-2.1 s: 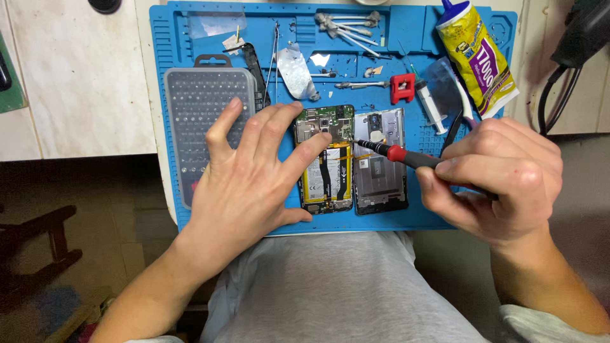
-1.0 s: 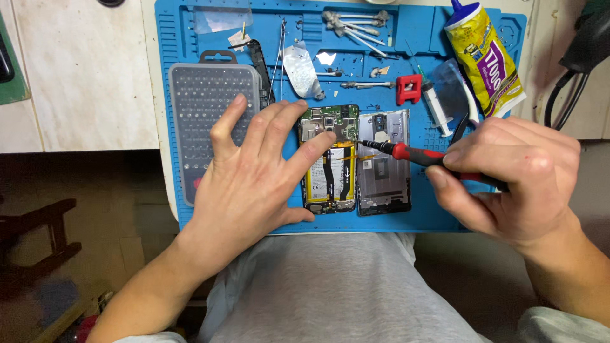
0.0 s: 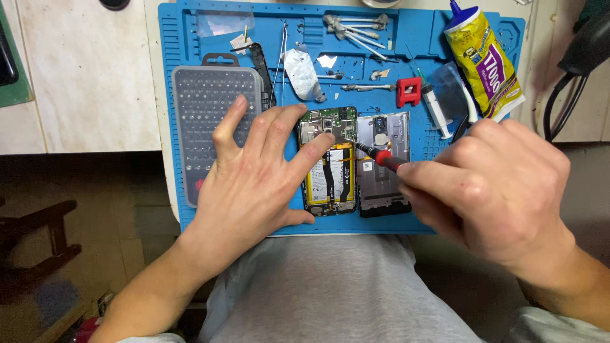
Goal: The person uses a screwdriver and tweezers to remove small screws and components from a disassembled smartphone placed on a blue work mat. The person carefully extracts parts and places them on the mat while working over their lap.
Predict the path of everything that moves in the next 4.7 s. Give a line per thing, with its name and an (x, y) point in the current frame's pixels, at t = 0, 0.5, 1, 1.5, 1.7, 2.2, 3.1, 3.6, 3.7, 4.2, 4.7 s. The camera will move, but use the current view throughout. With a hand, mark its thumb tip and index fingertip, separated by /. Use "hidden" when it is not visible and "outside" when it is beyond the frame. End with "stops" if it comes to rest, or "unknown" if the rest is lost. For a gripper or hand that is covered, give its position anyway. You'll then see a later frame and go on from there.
red and black screwdriver: (400, 167) (401, 166) (378, 144) (367, 142) (369, 142) (381, 141) (384, 131) (405, 124) (401, 129) (379, 145) (377, 147)
left hand: (305, 226)/(326, 139) (303, 225)/(324, 140) (309, 225)/(317, 132) (309, 225)/(321, 130) (308, 226)/(322, 130) (309, 225)/(321, 129) (309, 224)/(323, 127) (308, 223)/(323, 127) (307, 228)/(326, 127) (378, 153)/(403, 115) (382, 151)/(372, 135)
right hand: (403, 180)/(409, 161) (409, 178)/(410, 165) (374, 151)/(388, 134) (383, 150)/(379, 131) (371, 138)/(403, 134) (386, 150)/(375, 124) (371, 124)/(415, 112) (383, 129)/(426, 92) (377, 142)/(432, 109) (408, 160)/(396, 141) (472, 146)/(487, 148)

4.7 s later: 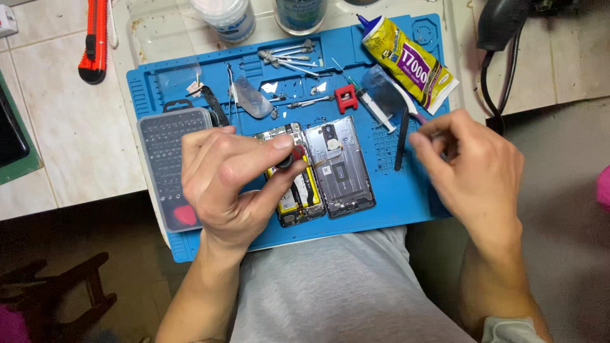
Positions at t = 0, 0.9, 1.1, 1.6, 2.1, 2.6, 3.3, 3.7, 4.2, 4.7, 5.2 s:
red and black screwdriver: (291, 156) (281, 146) (277, 146) (270, 157) (260, 161) (269, 155) (280, 145) (274, 143) (259, 150) (259, 144) (252, 139)
black curved tweezers: (401, 141) (400, 130) (404, 133) (399, 126) (393, 117) (368, 129) (366, 127) (364, 127) (371, 131) (352, 139) (335, 153)
left hand: (299, 159)/(280, 148) (283, 148)/(263, 141) (278, 150)/(260, 143) (272, 161)/(255, 161) (259, 164)/(242, 172) (274, 152)/(287, 148) (285, 154)/(267, 147) (286, 153)/(250, 142) (281, 157)/(235, 145) (257, 154)/(236, 130) (247, 149)/(223, 124)
right hand: (416, 137)/(430, 137) (399, 147)/(418, 150) (407, 149)/(422, 153) (411, 160)/(418, 159) (389, 133)/(401, 134) (368, 146)/(380, 140) (371, 144)/(382, 136) (373, 141)/(381, 130) (365, 137)/(383, 127) (355, 145)/(364, 136) (339, 158)/(347, 149)

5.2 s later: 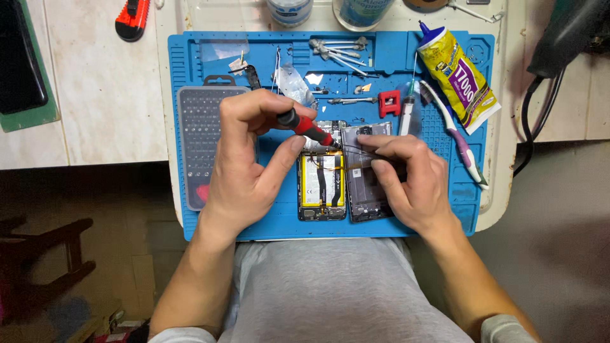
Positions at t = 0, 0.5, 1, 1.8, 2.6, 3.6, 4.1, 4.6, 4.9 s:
red and black screwdriver: (307, 128) (306, 130) (296, 127) (259, 113) stops
black curved tweezers: (374, 155) (390, 150) (389, 144) (391, 146) (381, 149) (399, 146) (384, 148) stops
left hand: (299, 137)/(283, 108) (299, 142)/(280, 110) (288, 134)/(258, 105) (233, 123)/(184, 94) (237, 124)/(186, 97) stops
right hand: (376, 161)/(385, 153) (389, 154)/(393, 146) (389, 149)/(400, 144) (392, 152)/(401, 149) (380, 153)/(390, 155) (397, 149)/(407, 151) (382, 151)/(393, 154) stops

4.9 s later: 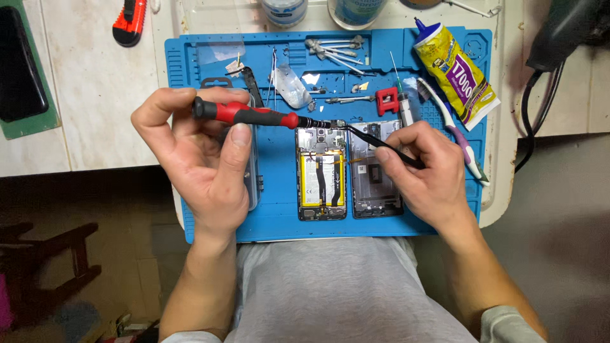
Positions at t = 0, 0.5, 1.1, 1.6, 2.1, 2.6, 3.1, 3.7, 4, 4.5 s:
red and black screwdriver: (260, 116) (260, 115) (260, 116) (261, 115) (262, 115) (262, 114) (263, 114) (260, 120) (257, 125) (245, 123)
black curved tweezers: (383, 146) (385, 144) (380, 145) (384, 147) (426, 120) (415, 118) (417, 119) (402, 111) (364, 123) (343, 115)
left hand: (237, 126)/(187, 101) (237, 126)/(188, 101) (238, 127)/(189, 102) (239, 127)/(188, 101) (242, 124)/(191, 98) (241, 124)/(192, 98) (242, 124)/(192, 98) (246, 130)/(202, 103) (251, 134)/(212, 102) (238, 130)/(204, 83)
right hand: (381, 149)/(392, 152) (382, 147)/(392, 149) (379, 148)/(390, 150) (381, 148)/(393, 154) (427, 124)/(436, 132) (415, 119)/(427, 126) (417, 119)/(430, 128) (402, 126)/(417, 142) (367, 133)/(380, 129) (348, 123)/(353, 112)

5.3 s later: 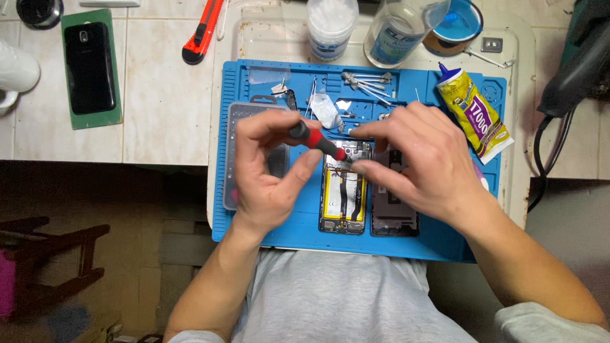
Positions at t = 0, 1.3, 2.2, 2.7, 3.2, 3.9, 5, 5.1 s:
red and black screwdriver: (322, 143) (459, 156) (486, 158) (453, 176) (421, 181) (424, 179) (420, 179) (416, 180)
left hand: (317, 153)/(291, 121) (338, 227)/(363, 139) (331, 237)/(365, 133) (332, 238)/(352, 136) stops
right hand: (353, 168)/(357, 134) (459, 160)/(476, 148) (488, 168)/(515, 152) (455, 188)/(482, 171) (419, 187)/(443, 175) (421, 187)/(445, 171) (417, 186)/(442, 171) (405, 187)/(428, 172)

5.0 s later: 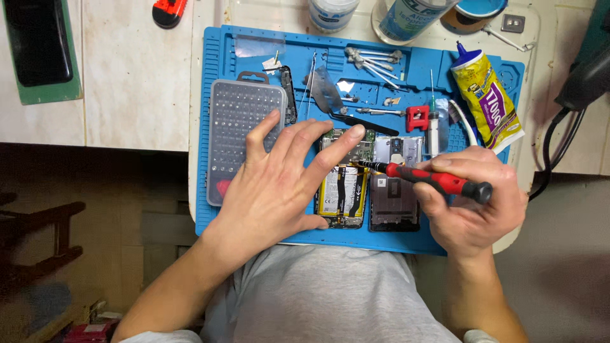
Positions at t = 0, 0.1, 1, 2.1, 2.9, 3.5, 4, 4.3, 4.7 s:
red and black screwdriver: (424, 177) (421, 180) (371, 158) (376, 156) (365, 160) (376, 157) stops
left hand: (326, 230)/(356, 131) (326, 231)/(356, 131) (326, 230)/(354, 127) (328, 233)/(354, 125) (326, 233)/(351, 125) (324, 233)/(346, 122) (326, 233)/(349, 125) stops
right hand: (420, 185)/(448, 169) (408, 186)/(435, 172) (367, 161)/(398, 156) (359, 173)/(410, 155) (370, 166)/(387, 158) (367, 165)/(404, 157) (368, 162)/(403, 162) (363, 161)/(402, 153) (367, 160)/(407, 149)

